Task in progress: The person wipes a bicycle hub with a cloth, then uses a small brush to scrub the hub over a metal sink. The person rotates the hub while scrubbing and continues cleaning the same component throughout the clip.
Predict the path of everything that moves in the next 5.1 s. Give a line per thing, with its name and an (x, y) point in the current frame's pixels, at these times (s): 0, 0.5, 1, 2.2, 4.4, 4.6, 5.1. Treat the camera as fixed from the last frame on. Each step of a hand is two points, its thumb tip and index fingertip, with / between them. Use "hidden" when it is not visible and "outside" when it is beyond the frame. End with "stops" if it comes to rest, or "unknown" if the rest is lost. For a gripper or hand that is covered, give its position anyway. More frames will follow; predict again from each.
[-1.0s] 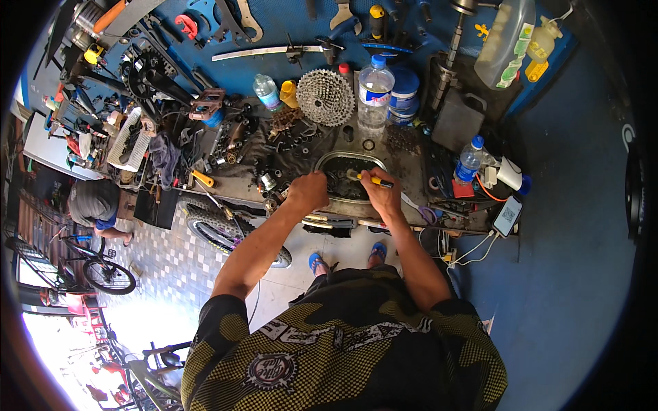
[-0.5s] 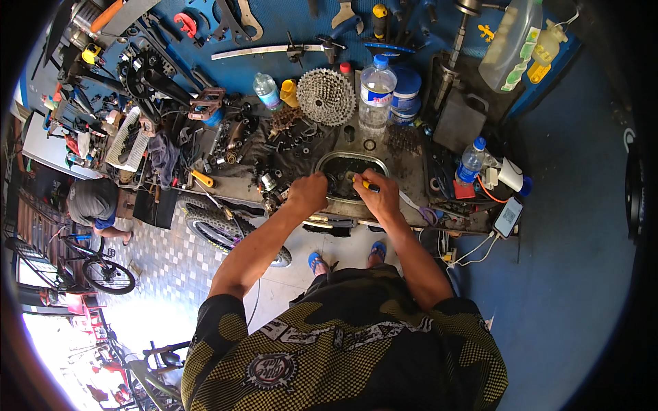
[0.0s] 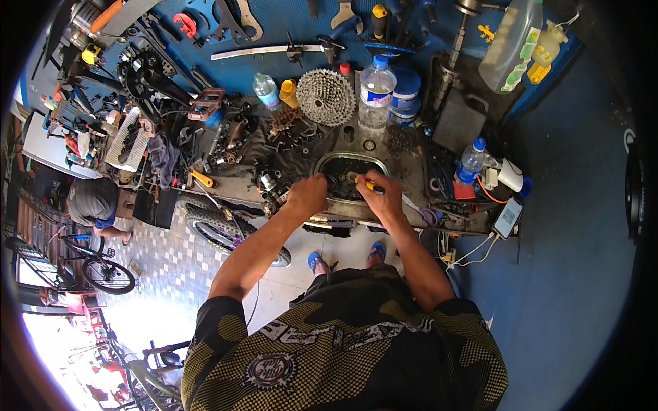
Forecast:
small dark metal bicycle hub part: (330, 187) (329, 178) (328, 176) (328, 192) (337, 180) (334, 171) (331, 177)
left hand: (319, 201)/(315, 186) (317, 192)/(315, 180) (317, 193)/(313, 177) (320, 209)/(316, 192) (316, 185)/(318, 173) (314, 178)/(316, 165) (313, 184)/(316, 170)
right hand: (356, 179)/(365, 183) (362, 169)/(366, 182) (366, 173)/(369, 183) (356, 186)/(360, 182) (355, 212)/(350, 178) (345, 205)/(344, 173) (339, 209)/(341, 181)

